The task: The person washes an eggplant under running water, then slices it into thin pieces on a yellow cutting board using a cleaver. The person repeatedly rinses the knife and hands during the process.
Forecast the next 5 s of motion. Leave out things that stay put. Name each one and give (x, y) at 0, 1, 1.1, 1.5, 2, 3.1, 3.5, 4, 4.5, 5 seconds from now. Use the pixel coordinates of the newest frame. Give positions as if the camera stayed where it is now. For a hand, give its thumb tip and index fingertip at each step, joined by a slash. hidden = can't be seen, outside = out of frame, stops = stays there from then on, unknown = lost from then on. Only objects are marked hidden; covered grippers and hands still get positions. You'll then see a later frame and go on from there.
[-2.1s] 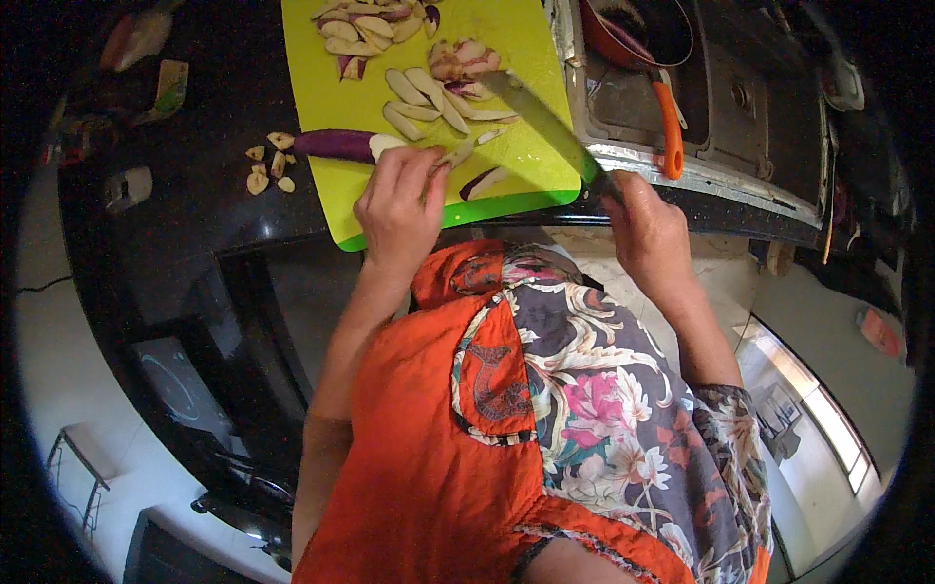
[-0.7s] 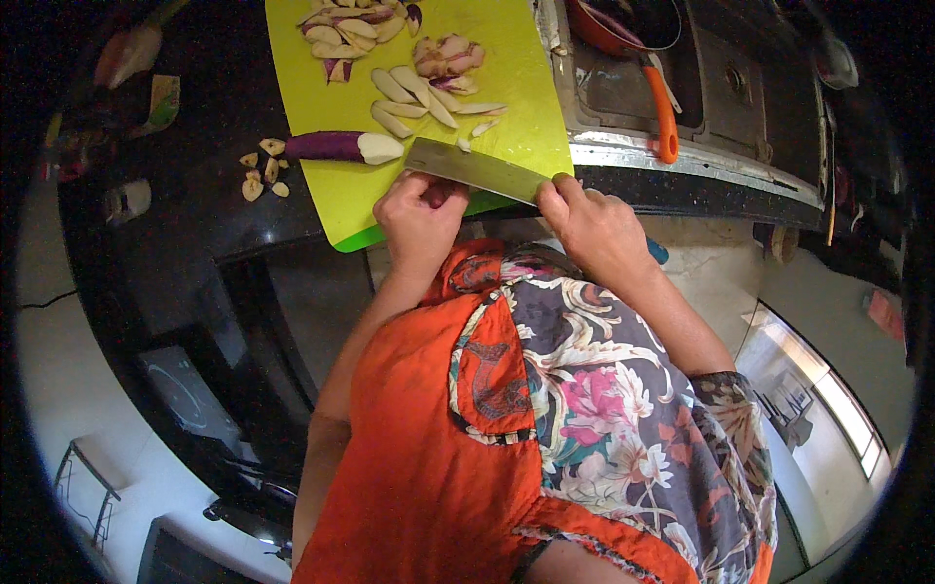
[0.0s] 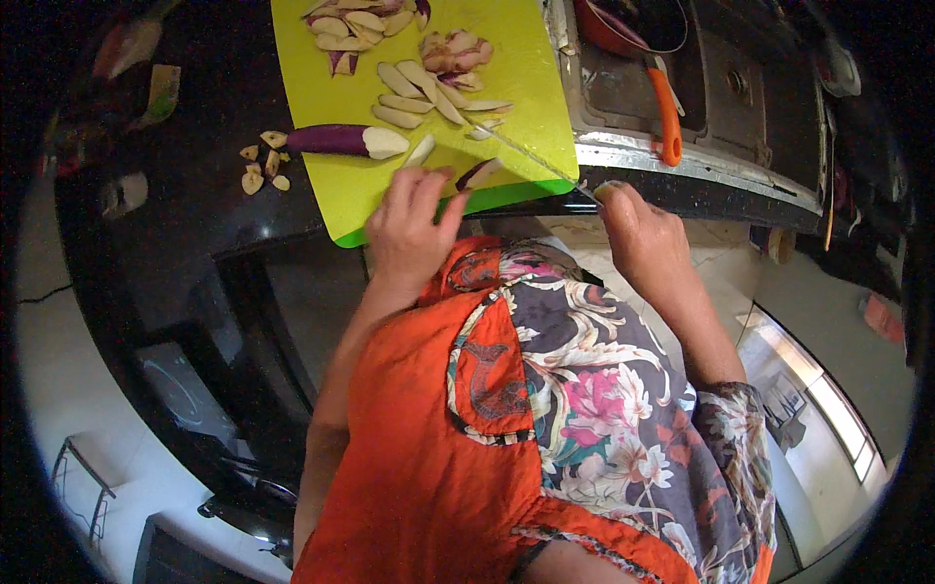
cleaver with black handle: (538, 161) (528, 188) (525, 187) (522, 171) (561, 142) (527, 181) (475, 191) (488, 144) (473, 157) (411, 128)
partly cut purple eggplant: (346, 142) (346, 142) (346, 142) (346, 142) (346, 142) (346, 142) (353, 134) (412, 157) stops
purple-skinned eggplant sliver: (476, 174) (474, 161) (475, 160) (496, 166) (492, 147) stops
small eggplant trimmings: (482, 130) (482, 130) (482, 130) (482, 130) (495, 127) (280, 159) (208, 185) stops
left hand: (455, 189)/(444, 175) (461, 174)/(462, 173) (459, 176)/(463, 174) (457, 177)/(459, 158) (483, 146)/(486, 117) (256, 168)/(236, 137) (338, 156)/(337, 119) (399, 181)/(399, 149) (392, 186)/(400, 154) (401, 180)/(404, 154)
right hand: (613, 217)/(605, 197) (604, 245)/(602, 227) (600, 241)/(599, 226) (594, 229)/(595, 214) (625, 223)/(628, 208) (602, 218)/(602, 206) (570, 216)/(564, 202) (572, 194)/(566, 175) (562, 201)/(553, 183) (516, 172)/(508, 152)

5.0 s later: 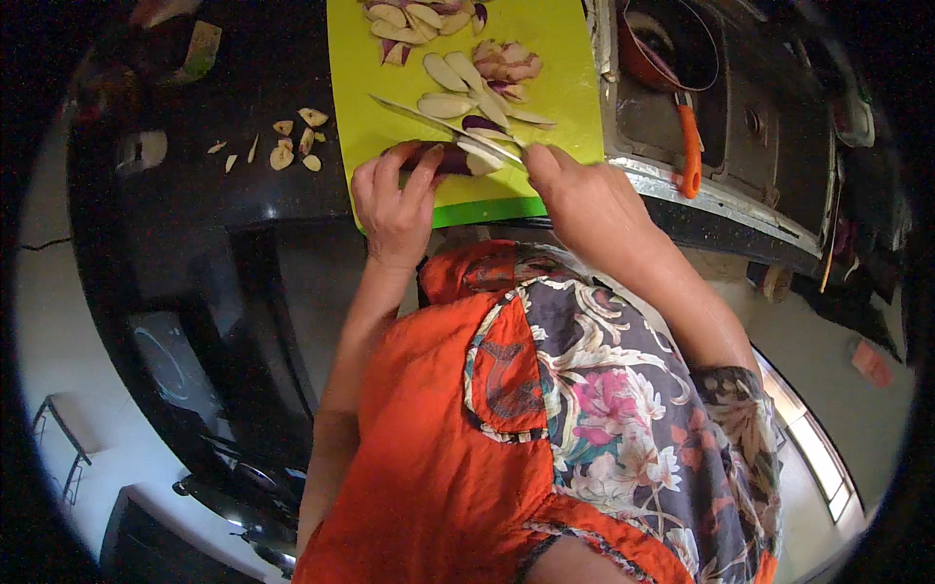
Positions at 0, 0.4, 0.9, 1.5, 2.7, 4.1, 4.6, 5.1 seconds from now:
cleaver with black handle: (450, 130) (455, 151) (458, 136) (432, 118) (489, 165) (401, 124) (451, 147) (396, 121)
left hand: (428, 181)/(436, 154) (440, 185)/(449, 160) (443, 189)/(455, 165) (441, 187)/(453, 166) (447, 178)/(459, 162) (428, 186)/(444, 170) (440, 178)/(455, 158) (435, 188)/(446, 171)
right hand: (546, 188)/(542, 167) (544, 207)/(542, 187) (558, 188)/(552, 168) (520, 172)/(515, 152) (581, 211)/(568, 188) (481, 167)/(479, 148) (558, 195)/(546, 173) (480, 156)/(477, 139)

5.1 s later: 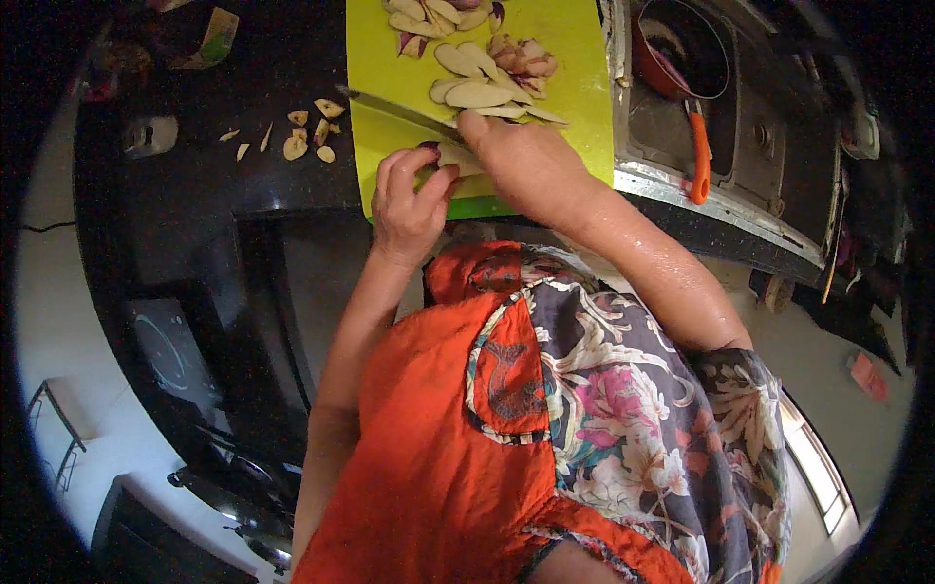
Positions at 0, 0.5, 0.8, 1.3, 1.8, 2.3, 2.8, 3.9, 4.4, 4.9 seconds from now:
cleaver with black handle: (406, 114) (457, 154) (397, 115) (453, 161) (430, 109) (463, 163) (403, 138) (616, 140) (615, 146) (610, 146)
bunch of eggplant slices: (479, 82) (479, 82) (479, 82) (479, 82) (479, 82) (479, 82) (479, 82) (426, 53) (416, 27) (414, 42)
left hand: (442, 180)/(453, 164) (443, 173)/(452, 154) (438, 178)/(446, 161) (443, 179)/(451, 163) (439, 184)/(450, 168) (442, 180)/(451, 167) (449, 180)/(447, 166) (431, 97)/(438, 85) (460, 73)/(464, 50) (517, 152)/(527, 137)
right hand: (486, 151)/(484, 134) (545, 203)/(541, 185) (469, 154)/(471, 136) (540, 209)/(541, 193) (514, 163)/(510, 145) (553, 211)/(551, 192) (485, 172)/(481, 154) (635, 213)/(648, 205) (633, 219)/(646, 211) (633, 220)/(644, 211)

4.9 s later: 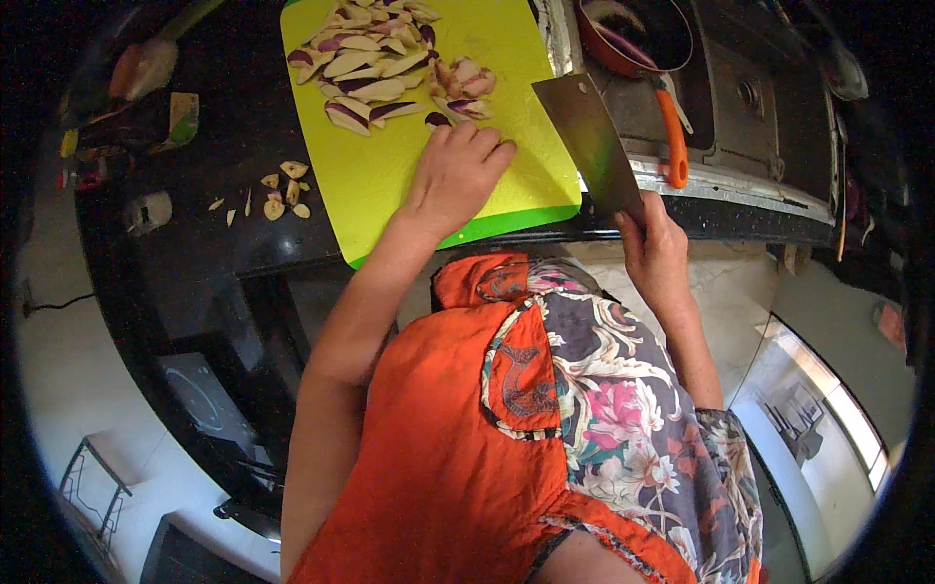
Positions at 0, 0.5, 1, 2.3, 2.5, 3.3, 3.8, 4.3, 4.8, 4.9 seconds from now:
cleaver with black handle: (592, 143) (593, 150) (590, 150) (591, 149) (595, 150) outside stops
slender whole purple eggplant: (622, 44) (622, 44) (622, 44) (622, 44) (622, 44) (622, 44) (625, 36) (647, 13) (457, 185) (452, 186)
bunch of eggplant slices: (373, 85) (373, 85) (373, 85) (380, 77) stops
left hand: (497, 168)/(505, 152) (459, 132)/(466, 114) (447, 146)/(456, 129) (429, 128)/(353, 72) (410, 105)/(342, 59) (355, 147)/(330, 87) (327, 231)/(310, 186) (390, 198)/(375, 168) (457, 206)/(441, 175) (447, 209)/(431, 178)
right hand: (622, 216)/(631, 205) (621, 220)/(631, 211) (620, 219)/(629, 207) (624, 221)/(631, 206) (626, 222)/(632, 206) (537, 60)/(545, 29) (633, 38)/(639, 32) (663, 30)/(669, 8) (495, 188)/(483, 152) (532, 117)/(530, 76)

